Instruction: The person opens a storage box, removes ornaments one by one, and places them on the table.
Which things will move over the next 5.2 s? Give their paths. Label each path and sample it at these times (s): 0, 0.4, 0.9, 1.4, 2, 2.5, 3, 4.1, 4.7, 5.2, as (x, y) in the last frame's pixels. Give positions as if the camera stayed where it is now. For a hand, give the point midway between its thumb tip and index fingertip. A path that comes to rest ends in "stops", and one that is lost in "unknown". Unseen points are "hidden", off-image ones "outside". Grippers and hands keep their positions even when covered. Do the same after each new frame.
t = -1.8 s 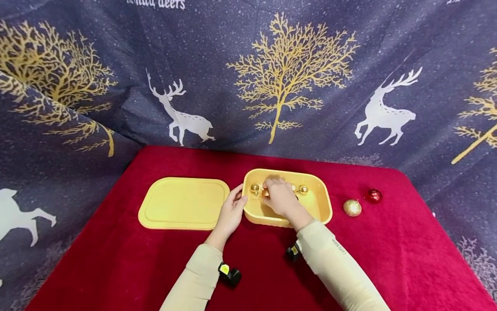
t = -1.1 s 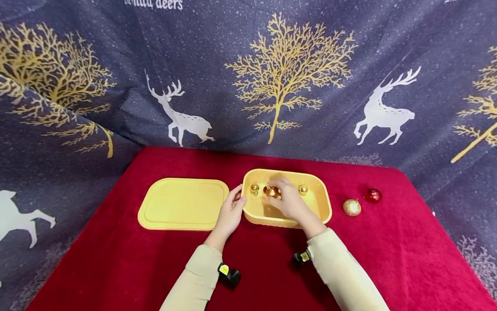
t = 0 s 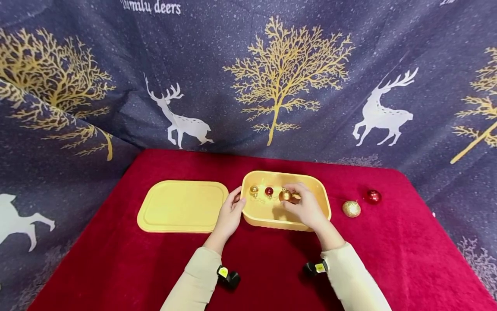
satin gold ball ornament: (285, 196) (294, 197) (303, 195) (310, 193) (330, 189) (346, 189) (357, 189) (373, 195) (373, 203) (369, 209)
right hand: (282, 196) (291, 197) (300, 196) (308, 195) (327, 188) (344, 187) (356, 186) (373, 195) (373, 203) (368, 209)

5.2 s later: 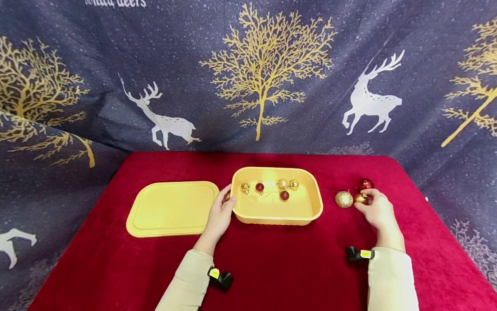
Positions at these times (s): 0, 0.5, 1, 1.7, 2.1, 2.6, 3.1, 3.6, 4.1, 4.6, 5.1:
right hand: (360, 200) (357, 200) (359, 193) (353, 186) (345, 185) (336, 184) (328, 184) (316, 186) (299, 192) (283, 193) (281, 200)

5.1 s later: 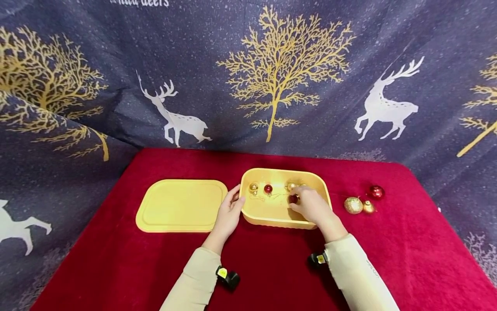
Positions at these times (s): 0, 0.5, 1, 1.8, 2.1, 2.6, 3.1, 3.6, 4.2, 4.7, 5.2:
small matte dark red ball ornament: (294, 199) (297, 198) (301, 198) (307, 194) (312, 192) (314, 193) (315, 195) (321, 197) (350, 192) (372, 193) (382, 196)
right hand: (290, 202) (292, 201) (297, 199) (306, 194) (313, 194) (316, 194) (319, 191) (326, 190) (358, 183) (381, 185) (394, 189)

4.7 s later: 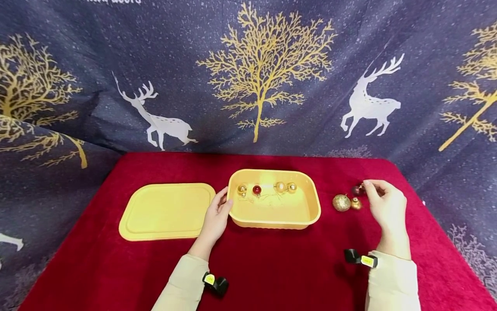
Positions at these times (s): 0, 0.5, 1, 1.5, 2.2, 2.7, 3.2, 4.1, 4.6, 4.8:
small matte dark red ball ornament: (358, 191) (368, 193) (370, 197) (371, 200) (368, 203) (369, 207) (364, 216) stops
right hand: (367, 182) (379, 186) (382, 189) (381, 191) (378, 196) (375, 196) (370, 191) (352, 186) (339, 184) (334, 185)

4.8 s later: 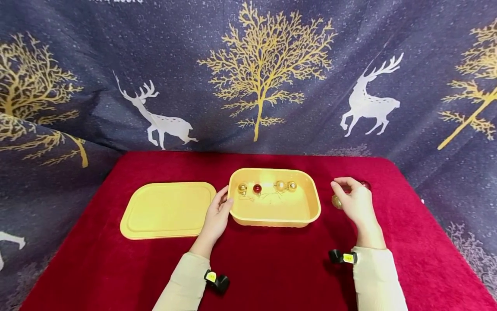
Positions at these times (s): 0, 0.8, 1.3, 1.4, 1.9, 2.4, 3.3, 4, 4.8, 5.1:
right hand: (334, 183) (308, 182) (294, 186) (291, 187) (285, 188) (285, 190) (289, 196) (289, 195) (294, 191) (295, 192)

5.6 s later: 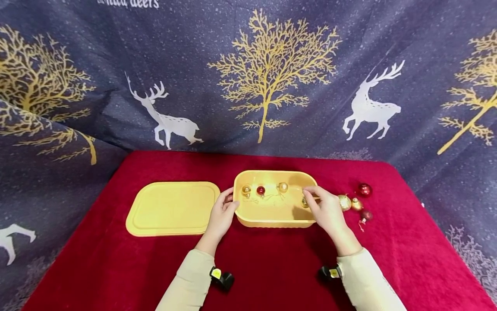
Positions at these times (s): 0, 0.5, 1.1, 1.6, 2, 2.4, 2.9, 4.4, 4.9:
small shiny gold ball ornament: (305, 202) (309, 200) (325, 198) (337, 199) (348, 201) (362, 204) (372, 207) (361, 203) (358, 203)
right hand: (304, 192) (312, 189) (329, 187) (343, 188) (354, 189) (368, 192) (381, 195) (368, 197) (363, 196)

